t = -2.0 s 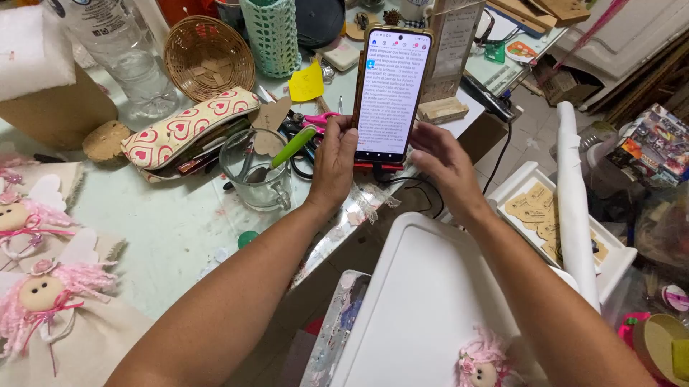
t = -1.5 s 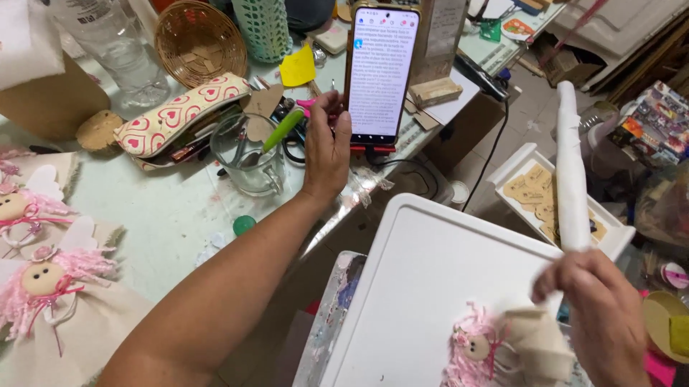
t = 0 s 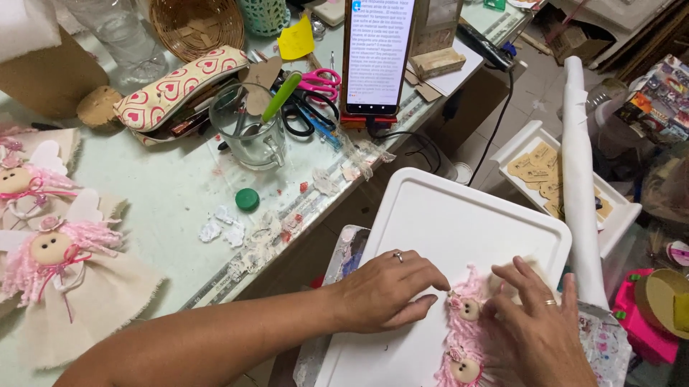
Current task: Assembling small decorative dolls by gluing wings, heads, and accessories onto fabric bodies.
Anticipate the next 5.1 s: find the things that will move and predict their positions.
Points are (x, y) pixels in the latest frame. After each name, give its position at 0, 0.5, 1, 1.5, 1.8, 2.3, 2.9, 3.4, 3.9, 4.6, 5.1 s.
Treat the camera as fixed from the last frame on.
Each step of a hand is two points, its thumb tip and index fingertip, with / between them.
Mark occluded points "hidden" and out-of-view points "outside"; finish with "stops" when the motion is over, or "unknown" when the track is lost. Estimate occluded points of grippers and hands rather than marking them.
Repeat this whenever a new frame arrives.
pink-haired doll with cream fabric dress: (490, 301) (477, 308) (493, 343) (474, 300) (479, 287) (476, 349) (478, 304) (472, 301) (485, 324) (475, 314) (470, 334)
left hand: (432, 298)/(444, 286) (435, 306)/(445, 287) (468, 359)/(502, 365) (459, 326)/(475, 332) (462, 331)/(472, 321) (457, 320)/(485, 322) (462, 327)/(459, 331) (443, 307)/(470, 303) (455, 313)/(483, 293) (435, 275)/(461, 253) (463, 334)/(504, 308)
right hand: (494, 322)/(493, 310) (475, 327)/(471, 302) (523, 368)/(522, 337) (488, 346)/(488, 327) (522, 328)/(524, 298) (479, 351)/(477, 311) (485, 341)/(488, 338) (495, 348)/(488, 317) (484, 320)/(480, 297) (502, 302)/(508, 289) (474, 300)/(484, 296)

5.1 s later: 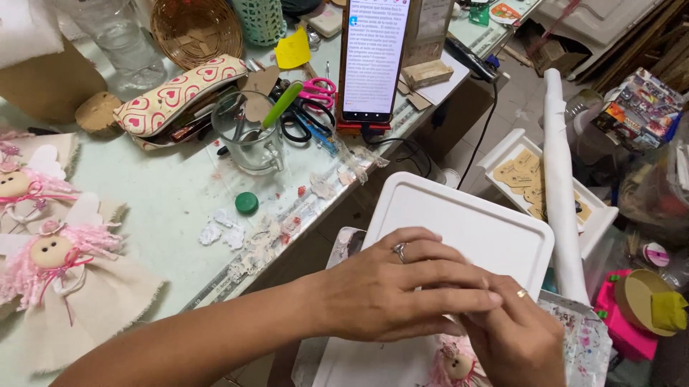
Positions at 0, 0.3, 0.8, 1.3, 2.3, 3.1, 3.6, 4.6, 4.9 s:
pink-haired doll with cream fabric dress: (463, 320) (459, 308) (468, 297) (425, 258) (419, 275) (426, 310) (416, 301) outside outside
left hand: (456, 324)/(493, 298) (451, 302)/(467, 284) (439, 289)/(454, 263) (443, 284)/(439, 236) (425, 266)/(444, 240) (424, 292)/(427, 300) (426, 269)/(441, 274) (456, 358)/(472, 373) (450, 383)/outside
right hand: (465, 294)/(474, 291) (464, 306)/(460, 283) (464, 319)/(478, 284) (438, 278)/(441, 250) (428, 298)/(444, 249) (444, 286)/(456, 271) (491, 313)/(503, 285) outside outside

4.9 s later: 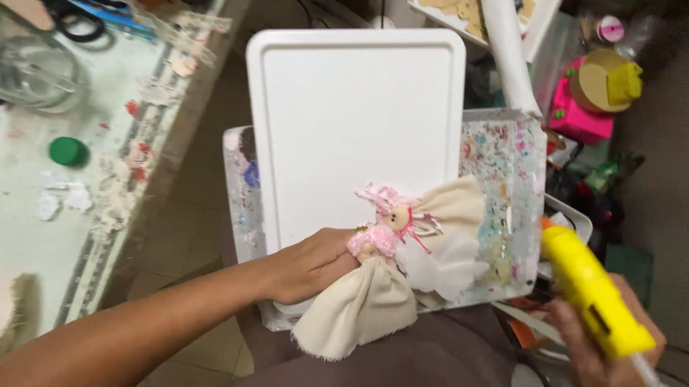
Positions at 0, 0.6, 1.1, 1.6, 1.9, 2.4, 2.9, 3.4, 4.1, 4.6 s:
pink-haired doll with cream fabric dress: (361, 290) (385, 345) (403, 323) (396, 312) (383, 296) (380, 283) (376, 284) stops
yellow hot glue gun: (592, 290) (480, 306) (472, 306) (484, 262) (491, 276) (453, 310) (449, 310) (459, 308) stops
left hand: (365, 251)/(356, 273) (405, 314)/(424, 327) (410, 315)/(417, 257) (399, 285)/(399, 279) (388, 269)/(386, 253) (377, 260)/(386, 249) (376, 264)/(384, 249) (377, 266)/(383, 250) (375, 262)/(383, 248) (372, 256)/(381, 244)
right hand: (557, 300)/(583, 282) (419, 327)/(442, 289) (435, 305)/(462, 282) (432, 290)/(438, 266) (452, 289)/(467, 261) (433, 327)/(444, 306) (430, 324)/(449, 312) (436, 319)/(455, 307) (436, 323)/(452, 314) (438, 326)/(455, 315)

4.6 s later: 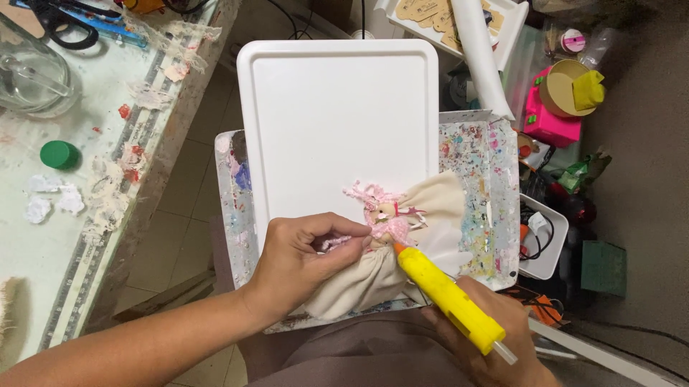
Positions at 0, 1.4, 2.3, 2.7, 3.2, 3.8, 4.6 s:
pink-haired doll with cream fabric dress: (364, 269) (366, 265) (361, 263) (362, 261) (363, 258) (363, 258) (328, 192)
yellow hot glue gun: (448, 296) (456, 287) (443, 298) (445, 301) (480, 306) (456, 294) (477, 228)
left hand: (362, 243)/(370, 233) (361, 238)/(368, 226) (358, 234)/(364, 219) (358, 233)/(363, 220) (357, 230)/(362, 217) (358, 231)/(364, 216) (304, 156)/(298, 148)
right hand: (426, 310)/(442, 300) (433, 303)/(442, 279) (421, 318)/(431, 296) (423, 316)/(438, 301) (451, 316)/(463, 306) (435, 311)/(446, 294) (489, 248)/(495, 221)

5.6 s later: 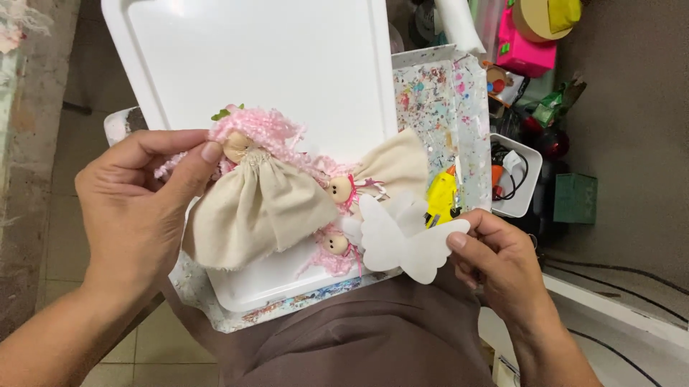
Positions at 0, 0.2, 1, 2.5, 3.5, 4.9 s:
pink-haired doll with cream fabric dress: (256, 188) (256, 187) (266, 205) (287, 233) (281, 234) (245, 188)
white cut-out angel wings: (407, 243) (405, 245) (412, 217) (269, 193) (253, 198) (147, 216)
left hand: (219, 150)/(209, 136) (216, 149)/(207, 136) (232, 171)/(232, 154) (247, 194)/(242, 184) (258, 215)/(237, 215) (171, 235)/(162, 187)
right hand: (453, 236)/(453, 240) (453, 235)/(452, 241) (419, 206)/(431, 179) (307, 188)/(327, 182) (306, 186)/(334, 183) (297, 193)/(306, 131)

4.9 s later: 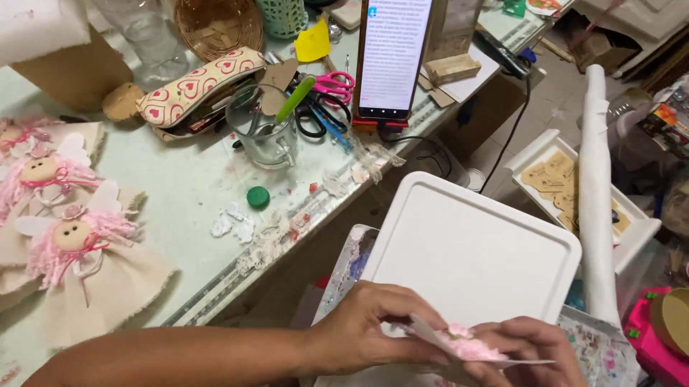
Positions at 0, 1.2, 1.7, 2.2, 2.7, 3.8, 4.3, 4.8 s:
pink-haired doll with cream fabric dress: (461, 349) (438, 309) (432, 302) stops
white cut-out angel wings: (463, 355) (451, 310) (444, 300) (444, 295) (442, 290) (444, 280) (459, 280) (457, 278)
left hand: (437, 361)/(446, 329) (428, 309)/(427, 291) (420, 296)/(417, 279) (423, 293)/(418, 277) (422, 296)/(416, 276) (422, 302)/(404, 292) (427, 310)/(421, 281) (425, 297)/(392, 294)
right hand: (469, 369)/(504, 333) (446, 328)/(445, 307) (437, 317)/(446, 284) (438, 316)/(450, 282) (444, 305)/(452, 282) (451, 299)/(450, 277) (454, 295)/(455, 283) (454, 295)/(449, 285)

